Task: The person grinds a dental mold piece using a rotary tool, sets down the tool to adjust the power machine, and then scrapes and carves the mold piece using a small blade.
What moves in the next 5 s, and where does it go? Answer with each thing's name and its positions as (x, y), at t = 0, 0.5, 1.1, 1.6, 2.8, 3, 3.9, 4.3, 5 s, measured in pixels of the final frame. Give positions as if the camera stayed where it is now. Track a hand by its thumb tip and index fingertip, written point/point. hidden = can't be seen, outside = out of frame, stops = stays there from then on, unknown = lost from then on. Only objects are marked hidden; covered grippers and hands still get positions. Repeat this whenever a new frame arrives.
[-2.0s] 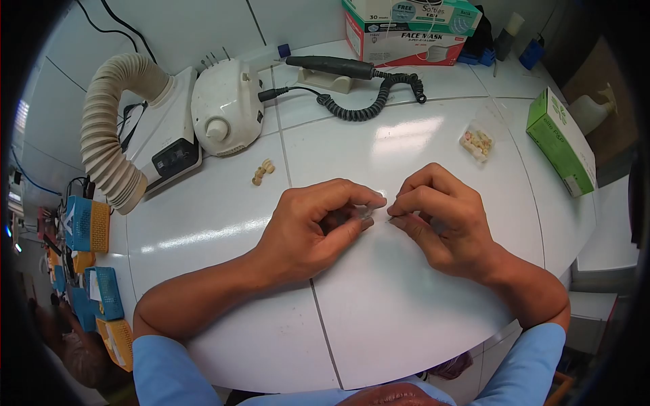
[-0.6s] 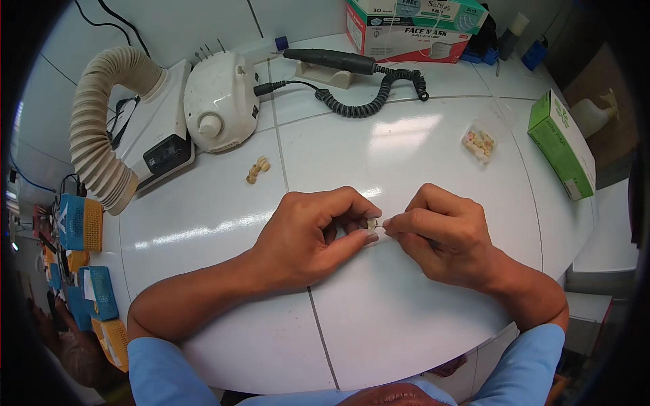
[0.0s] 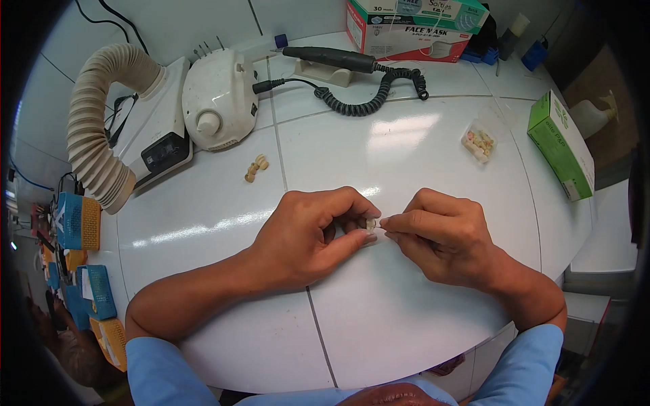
small gray and ivory dental mold piece: (371, 225) (372, 229) (375, 234) (377, 236) (374, 238) (374, 240) (372, 226) (373, 229) (370, 235)
small thin metal blade: (382, 227) (383, 230) (386, 237) (387, 237) (386, 243) (385, 244) (387, 227) (384, 229) (383, 233)
left hand: (366, 239)/(372, 217) (367, 241)/(373, 219) (367, 244)/(376, 224) (366, 248)/(374, 226) (368, 250)/(375, 229) (368, 251)/(376, 230) (364, 236)/(365, 217) (360, 239)/(364, 221) (363, 244)/(366, 227)
right hand: (404, 234)/(389, 229) (406, 238)/(389, 229) (402, 239)/(392, 234) (403, 238)/(398, 235) (398, 248)/(391, 241) (398, 250)/(389, 242) (397, 233)/(394, 225) (398, 233)/(394, 227) (397, 239)/(393, 233)

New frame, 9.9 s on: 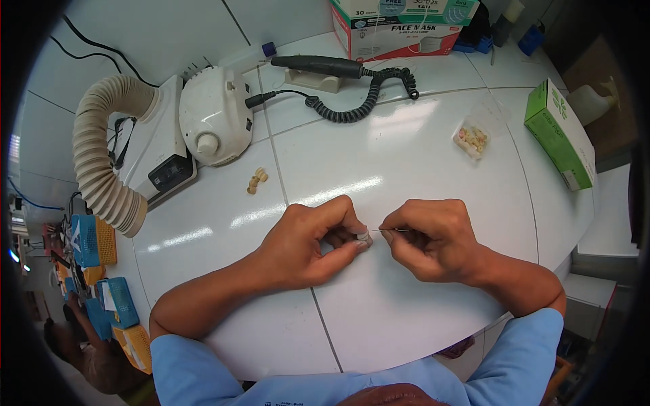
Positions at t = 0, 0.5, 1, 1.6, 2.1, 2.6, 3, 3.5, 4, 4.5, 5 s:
small thin metal blade: (381, 229) (381, 234) (381, 237) (377, 241) stops

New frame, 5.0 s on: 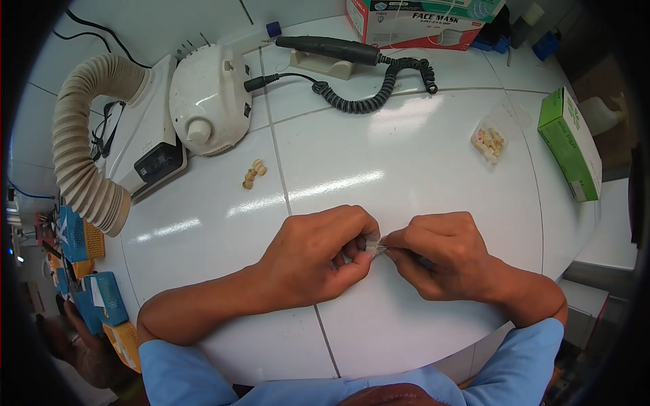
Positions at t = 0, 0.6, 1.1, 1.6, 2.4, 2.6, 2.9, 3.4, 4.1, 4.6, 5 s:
right hand: (399, 252)/(398, 249) (397, 253)/(400, 250) (398, 252)/(400, 251) (398, 253)/(410, 258) (396, 252)/(414, 259) (397, 252)/(416, 260) (392, 252)/(412, 258) stops

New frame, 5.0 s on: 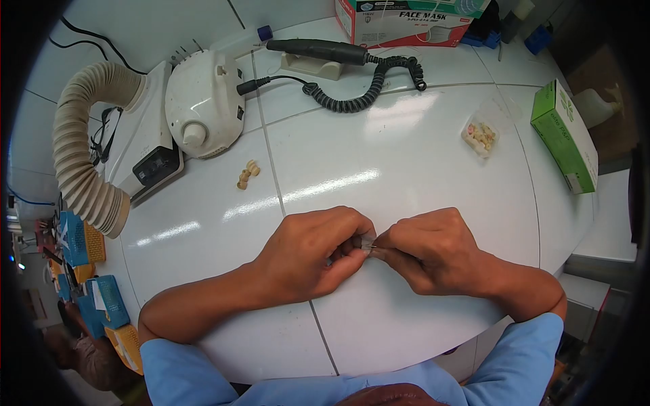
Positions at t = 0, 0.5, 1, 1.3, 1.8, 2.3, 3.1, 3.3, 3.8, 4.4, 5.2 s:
small gray and ivory dental mold piece: (367, 243) (367, 243) (367, 244) (368, 243) (366, 233) (366, 231) hidden hidden hidden (355, 218) (362, 230)
small thin metal blade: (376, 247) (377, 248) (378, 248) (376, 247) (391, 220) (396, 209) hidden hidden hidden (394, 218) (382, 229)
left hand: (360, 254)/(365, 239) (360, 254)/(365, 239) (360, 254)/(363, 239) (360, 254)/(364, 237) (362, 251)/(363, 229) (358, 244)/(366, 229) (328, 213)/(348, 203) (322, 209)/(341, 198) (321, 213)/(345, 198) (347, 227)/(361, 218) (357, 241)/(367, 219)
right hand: (382, 249)/(402, 253) (386, 249)/(406, 254) (388, 248)/(407, 255) (389, 247)/(406, 255) (400, 230)/(400, 233) (403, 215)/(394, 216) (416, 199)/(397, 203) (415, 200)/(397, 204) (410, 203)/(396, 209) (396, 224)/(388, 213) (388, 235)/(393, 227)

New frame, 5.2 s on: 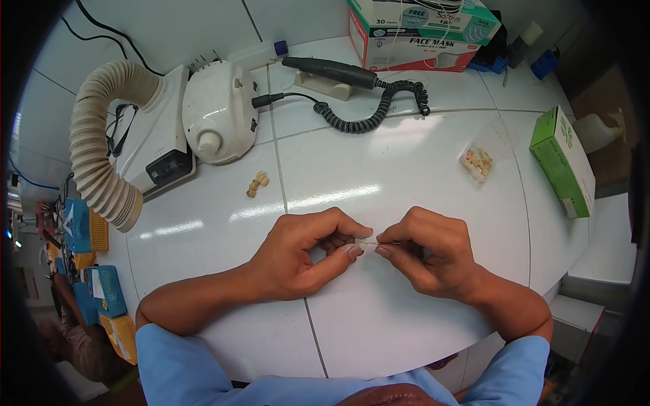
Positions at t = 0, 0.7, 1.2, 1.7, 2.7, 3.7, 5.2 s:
small gray and ivory dental mold piece: (360, 244) (361, 249) (362, 253) (362, 254) (363, 255) (364, 259) (365, 261)
small thin metal blade: (378, 244) (377, 248) (377, 250) (376, 252) (376, 254) stops
left hand: (354, 253)/(365, 234) (353, 262)/(367, 242) (352, 261)/(367, 243) (349, 263)/(367, 245) (348, 266)/(367, 247) (350, 268)/(368, 250) (351, 270)/(369, 253)
right hand: (383, 250)/(387, 243) (386, 252)/(386, 249) (387, 255)/(386, 251) (387, 256)/(386, 255) (388, 260)/(383, 256) (389, 262)/(388, 261) (390, 265)/(391, 263)

